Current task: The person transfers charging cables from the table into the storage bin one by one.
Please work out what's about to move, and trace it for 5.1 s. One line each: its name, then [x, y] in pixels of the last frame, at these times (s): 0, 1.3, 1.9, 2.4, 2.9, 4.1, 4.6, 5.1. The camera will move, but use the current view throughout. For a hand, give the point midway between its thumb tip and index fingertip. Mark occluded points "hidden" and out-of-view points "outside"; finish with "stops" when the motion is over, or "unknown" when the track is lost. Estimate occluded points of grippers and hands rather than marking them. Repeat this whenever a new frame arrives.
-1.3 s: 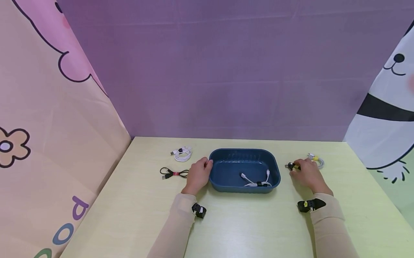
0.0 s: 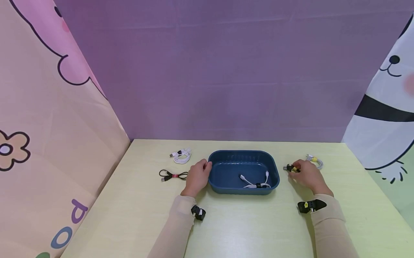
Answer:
black cable with yellow ties: [293, 168] [293, 166] [293, 165] [293, 165] [293, 163] [292, 160] stops
right hand: [283, 169] [283, 167] [283, 166] [283, 164] [283, 163] [283, 161] stops

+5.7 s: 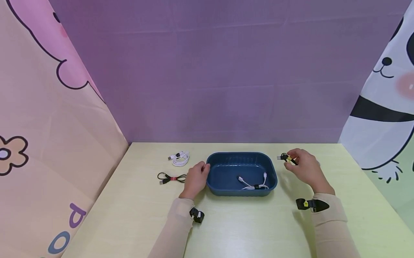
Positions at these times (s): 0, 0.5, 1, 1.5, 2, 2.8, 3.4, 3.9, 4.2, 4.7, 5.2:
black cable with yellow ties: [289, 159] [288, 158] [287, 158] [286, 158] [285, 157] [284, 157] [282, 158] [281, 157] stops
right hand: [278, 158] [278, 157] [277, 157] [276, 157] [276, 156] [273, 156] [272, 157] stops

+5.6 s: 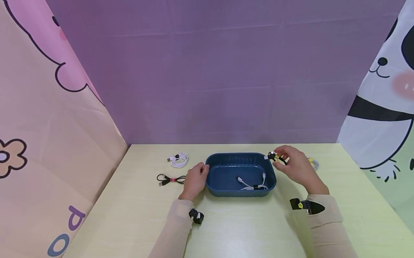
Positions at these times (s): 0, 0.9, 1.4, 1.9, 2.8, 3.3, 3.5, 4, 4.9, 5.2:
black cable with yellow ties: [276, 158] [275, 158] [274, 158] [271, 159] [269, 159] [267, 160] [266, 160] [265, 162] [261, 163] [261, 163]
right hand: [267, 157] [266, 157] [264, 157] [262, 158] [259, 160] [257, 160] [257, 161] [256, 162] [252, 163] [252, 164]

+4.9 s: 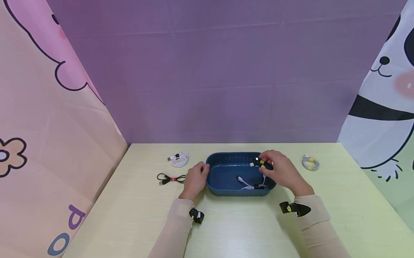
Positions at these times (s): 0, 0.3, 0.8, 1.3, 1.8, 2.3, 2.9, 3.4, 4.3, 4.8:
black cable with yellow ties: [262, 163] [261, 163] [261, 164] [259, 165] [258, 166] [257, 166] [256, 167] [254, 168] stops
right hand: [253, 163] [252, 163] [251, 164] [250, 165] [249, 166] [248, 167] [247, 168] [246, 169] [244, 171] [243, 172]

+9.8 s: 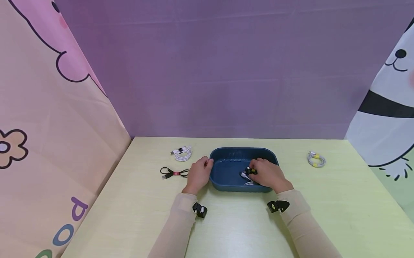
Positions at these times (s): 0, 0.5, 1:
right hand: [243, 171] [243, 170] [250, 159]

